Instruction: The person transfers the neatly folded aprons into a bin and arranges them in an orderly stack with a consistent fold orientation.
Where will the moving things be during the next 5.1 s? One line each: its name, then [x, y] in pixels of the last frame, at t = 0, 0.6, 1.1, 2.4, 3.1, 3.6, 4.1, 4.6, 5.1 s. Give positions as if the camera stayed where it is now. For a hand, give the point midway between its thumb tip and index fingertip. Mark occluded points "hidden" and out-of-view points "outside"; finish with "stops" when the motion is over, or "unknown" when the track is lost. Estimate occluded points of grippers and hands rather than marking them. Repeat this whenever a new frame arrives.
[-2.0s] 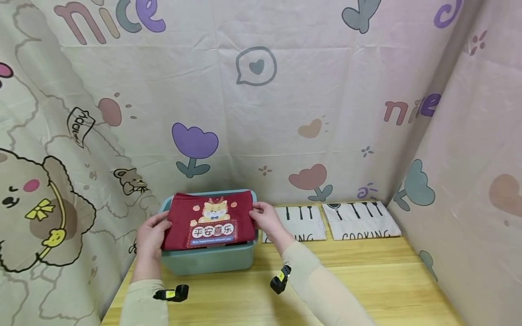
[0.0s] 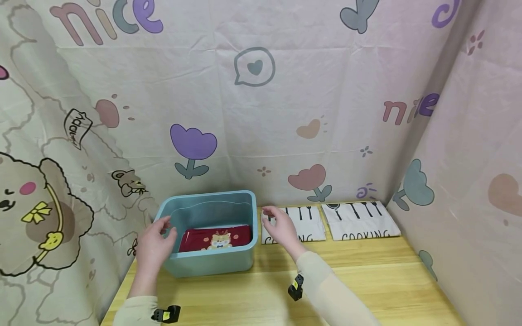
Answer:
folded white COOKING apron: [298, 223] [298, 223] [298, 223] [298, 223] [293, 225] [296, 232] [300, 238] [302, 246] [304, 252]
left hand: [163, 225] [178, 231] [193, 237] [235, 249] [251, 246] [261, 243] [273, 244] stops
right hand: [258, 215] [268, 224] [280, 232] [297, 239] [299, 247] [302, 252] [306, 260] [310, 269] [313, 276]

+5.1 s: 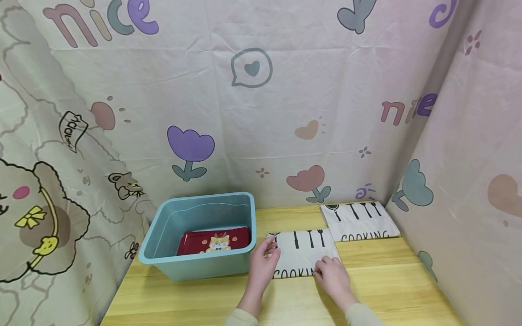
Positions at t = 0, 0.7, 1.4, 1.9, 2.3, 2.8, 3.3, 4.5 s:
left hand: [272, 246] [269, 249] [266, 253] [263, 254] [262, 254] [261, 257] stops
right hand: [312, 278] [314, 285] [320, 264] [331, 254] stops

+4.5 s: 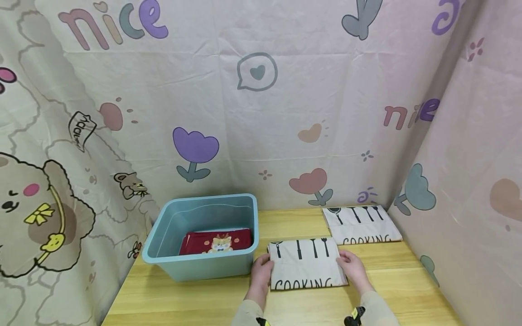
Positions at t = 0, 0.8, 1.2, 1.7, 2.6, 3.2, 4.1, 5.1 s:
folded white COOKING apron: [307, 264] [308, 263] [312, 260] [316, 259] [323, 251] [318, 241] [296, 233] [260, 229]
left hand: [266, 261] [267, 265] [269, 262] [271, 260] [278, 248] [272, 237] [248, 228] [211, 225]
right hand: [335, 259] [338, 256] [341, 253] [344, 253] [355, 247] [351, 237] [332, 227] [297, 223]

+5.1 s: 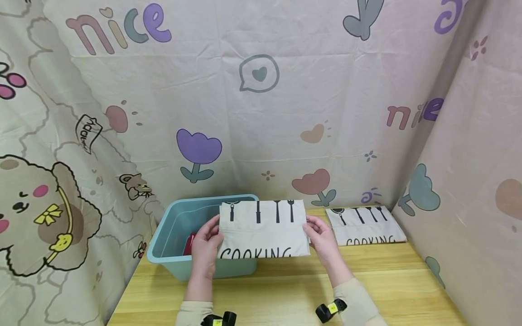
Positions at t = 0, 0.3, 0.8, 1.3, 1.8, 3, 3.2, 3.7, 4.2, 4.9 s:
folded white COOKING apron: [263, 229] [253, 228] [241, 227] [230, 224] [220, 224] [210, 224] [212, 235] [223, 239] stops
left hand: [214, 225] [205, 225] [192, 226] [180, 225] [170, 225] [160, 226] [159, 228] [164, 227] [172, 225] [189, 226]
right hand: [299, 224] [290, 222] [276, 219] [265, 216] [254, 215] [243, 215] [246, 214] [253, 216] [261, 218] [275, 221]

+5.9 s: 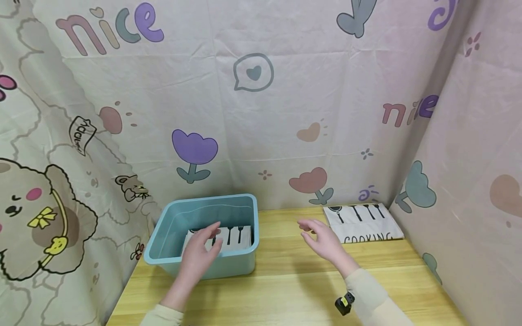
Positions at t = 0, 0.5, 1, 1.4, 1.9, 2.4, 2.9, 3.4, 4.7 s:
folded white COOKING apron: [363, 223] [363, 223] [363, 223] [363, 223] [363, 223] [363, 223] [363, 223] [356, 230] [329, 252]
left hand: [214, 234] [229, 240] [240, 242] [247, 247] [260, 254] [273, 263] [280, 264] [283, 261] [275, 261]
right hand: [296, 230] [311, 236] [323, 239] [330, 239] [335, 239] [335, 242] [336, 246] [330, 251] [295, 272]

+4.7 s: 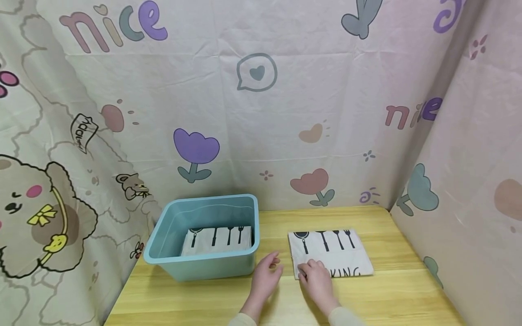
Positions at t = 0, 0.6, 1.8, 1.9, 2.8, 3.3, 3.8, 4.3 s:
folded white COOKING apron: [329, 254] [319, 260] stops
left hand: [276, 262] [270, 260] [271, 253] [272, 253] [275, 257] stops
right hand: [295, 274] [284, 281] [339, 248] [342, 248] [351, 254] stops

